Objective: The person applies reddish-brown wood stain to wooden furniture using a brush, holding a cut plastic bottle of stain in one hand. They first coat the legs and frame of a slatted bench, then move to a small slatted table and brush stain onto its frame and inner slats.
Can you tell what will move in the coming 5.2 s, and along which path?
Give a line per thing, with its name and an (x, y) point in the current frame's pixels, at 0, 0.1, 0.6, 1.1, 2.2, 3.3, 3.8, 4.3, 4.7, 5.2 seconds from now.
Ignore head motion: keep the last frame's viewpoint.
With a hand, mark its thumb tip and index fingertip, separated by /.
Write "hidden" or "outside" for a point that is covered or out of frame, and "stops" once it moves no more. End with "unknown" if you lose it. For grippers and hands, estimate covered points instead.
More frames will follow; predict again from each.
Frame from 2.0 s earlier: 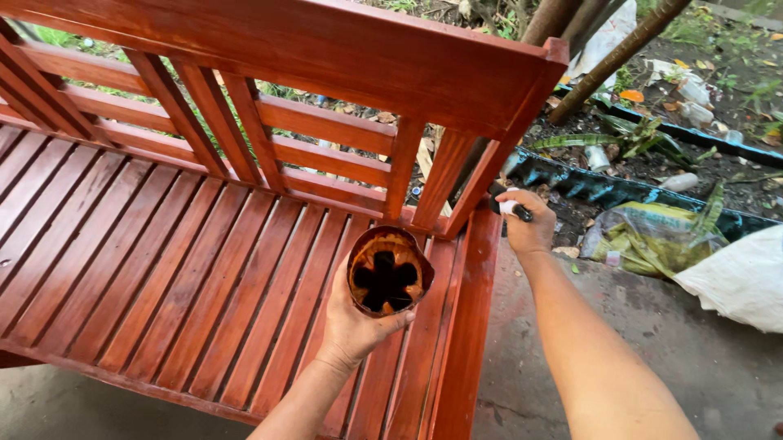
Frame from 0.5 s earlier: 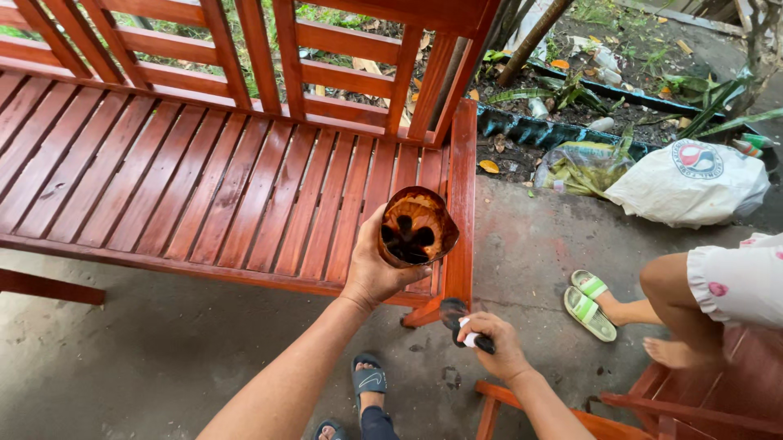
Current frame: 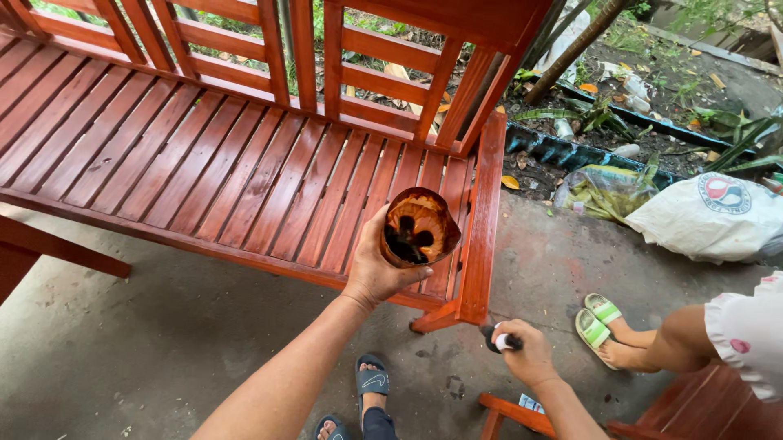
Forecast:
cut plastic bottle of stain: (418, 229) (416, 227) (391, 229) (369, 229) (358, 218) (292, 233) (177, 252) (16, 274) outside outside
black paintbrush wrapped in white cloth: (502, 340) (502, 332) (443, 288) (433, 291) (437, 276) (298, 226) (143, 254) outside outside outside
left hand: (431, 271)/(391, 205) (430, 270)/(392, 205) (405, 266)/(365, 208) (386, 259)/(345, 211) (377, 248)/(334, 203) (319, 266)/(272, 211) (221, 283)/(148, 230) (87, 287)/outside outside outside
right hand: (502, 343)/(495, 336) (501, 340)/(498, 326) (445, 293)/(436, 287) (434, 293)/(427, 292) (441, 277)/(431, 272) (296, 240)/(280, 231) (161, 263)/(132, 265) (9, 256)/outside outside outside

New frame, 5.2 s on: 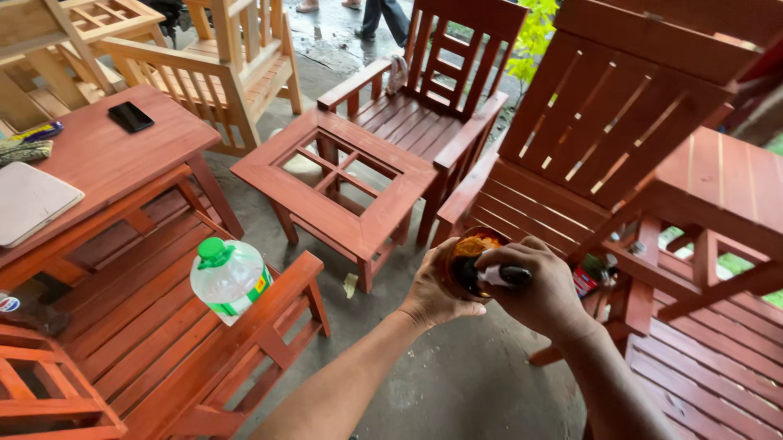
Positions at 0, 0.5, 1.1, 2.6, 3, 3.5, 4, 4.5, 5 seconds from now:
cut plastic bottle of stain: (471, 263) (384, 203) (346, 181) (323, 201) (320, 204) (326, 215) (332, 207) stops
black paintbrush wrapped in white cloth: (492, 275) (389, 198) (361, 186) (338, 207) (336, 210) (341, 222) (347, 214) stops
small wooden table with open lattice top: (334, 177) (334, 177) (334, 177) (339, 178) (352, 198) (341, 188) (336, 188) (333, 188) (338, 197)
left hand: (488, 309)/(459, 240) (403, 238)/(368, 188) (368, 205)/(329, 176) (347, 218)/(306, 201) (346, 222)/(302, 203) (348, 235)/(308, 213) (354, 227)/(309, 204) (352, 222)/(308, 198) (349, 230)/(314, 195)
right hand: (484, 284)/(481, 262) (420, 171)/(406, 164) (416, 165)/(401, 173) (356, 241)/(349, 233) (359, 271)/(373, 271) (338, 250)/(335, 240) (325, 260)/(321, 246) (323, 265)/(321, 249) (332, 270)/(334, 254)

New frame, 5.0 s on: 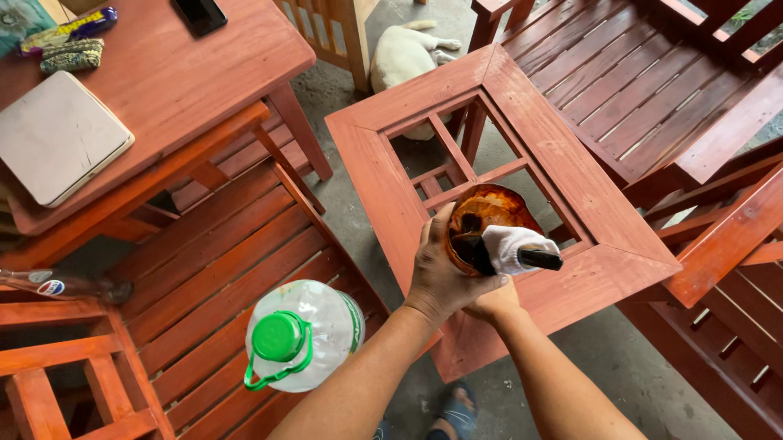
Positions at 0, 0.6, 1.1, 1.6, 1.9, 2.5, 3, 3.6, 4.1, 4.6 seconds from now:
cut plastic bottle of stain: (489, 227) (514, 196) (512, 205) (511, 215) (533, 227) (563, 255) (552, 278) (542, 370) outside outside
black paintbrush wrapped in white cloth: (511, 251) (537, 218) (533, 231) (527, 243) (551, 256) (583, 289) (575, 309) (560, 407) outside outside
small wooden table with open lattice top: (487, 193) (477, 196) (479, 192) (481, 203) (480, 244) (482, 272) (489, 275) (520, 351) (546, 436) outside
left hand: (504, 279)/(457, 202) (524, 250)/(481, 171) (517, 259)/(487, 173) (519, 275)/(490, 185) (532, 284)/(509, 192) (565, 316)/(538, 220) (557, 338)/(522, 246) (543, 435)/(513, 335) outside/(555, 410) outside
right hand: (448, 288)/(453, 260) (456, 283)/(454, 268) (447, 275)/(457, 250) (446, 279)/(454, 253) (449, 325)/(469, 345) (444, 381)/(469, 385) (447, 392)/(476, 379) outside outside outside

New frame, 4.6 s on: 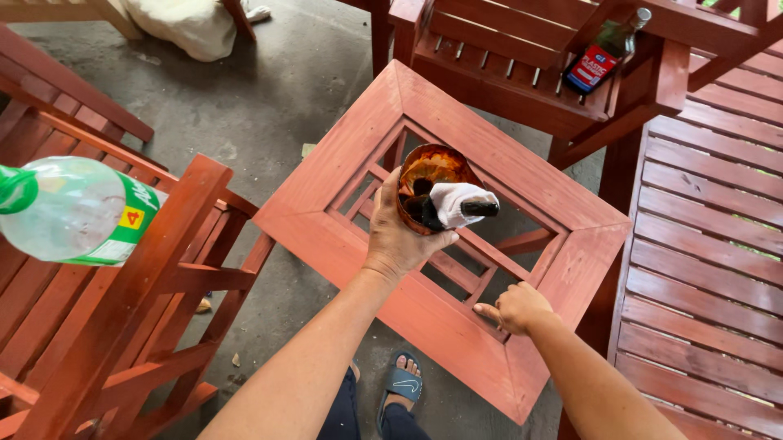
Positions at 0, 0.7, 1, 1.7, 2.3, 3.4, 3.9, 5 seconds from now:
cut plastic bottle of stain: (436, 187) (430, 186) (466, 204) (452, 210) (443, 203) (379, 161) (390, 156) (405, 135)
black paintbrush wrapped in white cloth: (456, 205) (447, 203) (486, 222) (473, 222) (474, 216) (473, 193) (506, 211) (506, 230)
small wooden table with open lattice top: (450, 238) (450, 246) (457, 281) (471, 283) stops
left hand: (462, 235)/(414, 166) (451, 237)/(402, 171) (483, 248)/(441, 180) (458, 257)/(431, 180) (435, 247)/(430, 172) (381, 200)/(360, 137) (403, 193)/(367, 132) (414, 173)/(383, 110)
right hand: (480, 312)/(511, 330) (434, 326)/(461, 308) (458, 373)/(473, 362) (468, 238)/(470, 199) (465, 217)/(459, 190) (477, 193)/(485, 190) (506, 213)/(521, 207) (495, 244)/(498, 222)

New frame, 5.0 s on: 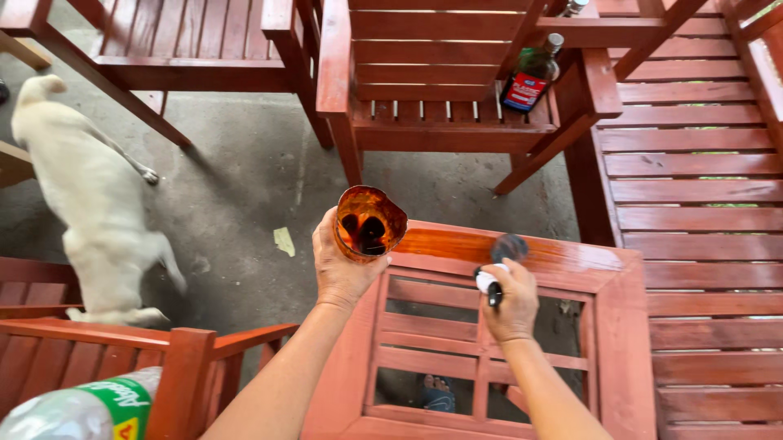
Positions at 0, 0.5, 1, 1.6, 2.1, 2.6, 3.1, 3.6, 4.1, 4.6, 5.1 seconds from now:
cut plastic bottle of stain: (368, 224) (321, 216) (343, 209) (438, 226) (454, 221) (407, 213) (320, 207) (295, 203) (353, 206) (434, 223) (465, 234)
black paintbrush wrapped in white cloth: (497, 274) (369, 249) (405, 254) (577, 279) (612, 273) (564, 284) (393, 267) (343, 244) (403, 283) (526, 301) (625, 311)
left hand: (390, 255)/(339, 208) (344, 247)/(290, 196) (364, 241)/(316, 189) (451, 259)/(411, 205) (470, 253)/(427, 199) (424, 246)/(380, 195) (348, 235)/(287, 191) (321, 234)/(260, 188) (374, 241)/(321, 191) (451, 257)/(405, 205) (482, 269)/(434, 216)
right hand: (491, 291)/(487, 269) (360, 266)/(353, 256) (398, 272)/(390, 260) (566, 291)/(564, 277) (602, 287)/(600, 273) (552, 289)/(551, 279) (385, 282)/(381, 269) (334, 263)/(331, 252) (391, 297)/(390, 292) (513, 307)/(515, 304) (611, 304)/(623, 305)

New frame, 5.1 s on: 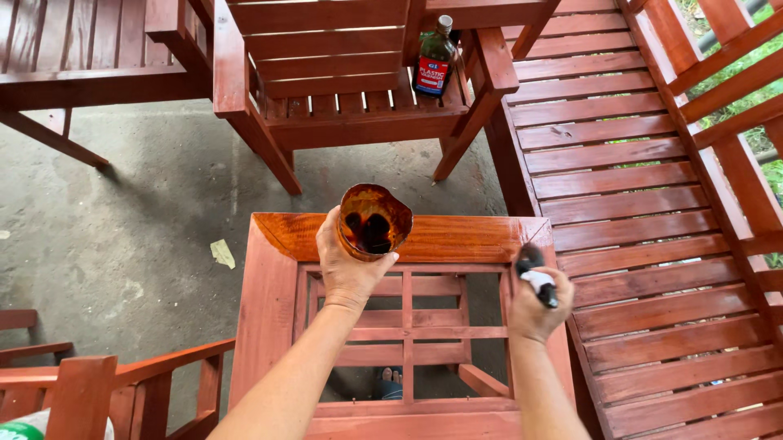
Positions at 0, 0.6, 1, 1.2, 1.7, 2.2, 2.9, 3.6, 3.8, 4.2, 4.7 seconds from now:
cut plastic bottle of stain: (373, 221) (272, 235) (224, 243) (228, 237) (246, 237) (255, 236) (273, 234) (263, 235) (266, 233) (270, 233) (276, 246)
black paintbrush wrapped in white cloth: (536, 276) (372, 275) (295, 285) (328, 295) (339, 291) (346, 288) (358, 274) (367, 289) (357, 265) (359, 272) (358, 284)
left hand: (395, 254)/(339, 207) (306, 263)/(233, 226) (260, 270)/(180, 233) (265, 265)/(189, 226) (282, 265)/(207, 224) (289, 265)/(216, 223) (306, 265)/(235, 220) (298, 265)/(226, 221) (297, 264)/(226, 220) (305, 265)/(234, 220) (308, 280)/(238, 232)
right hand: (524, 271)/(533, 271) (370, 280)/(368, 274) (295, 291)/(288, 286) (335, 302)/(319, 298) (346, 305)/(330, 304) (356, 301)/(341, 299) (361, 281)/(363, 267) (371, 287)/(376, 274) (360, 262)/(369, 251) (358, 273)/(366, 265) (353, 287)/(358, 278)

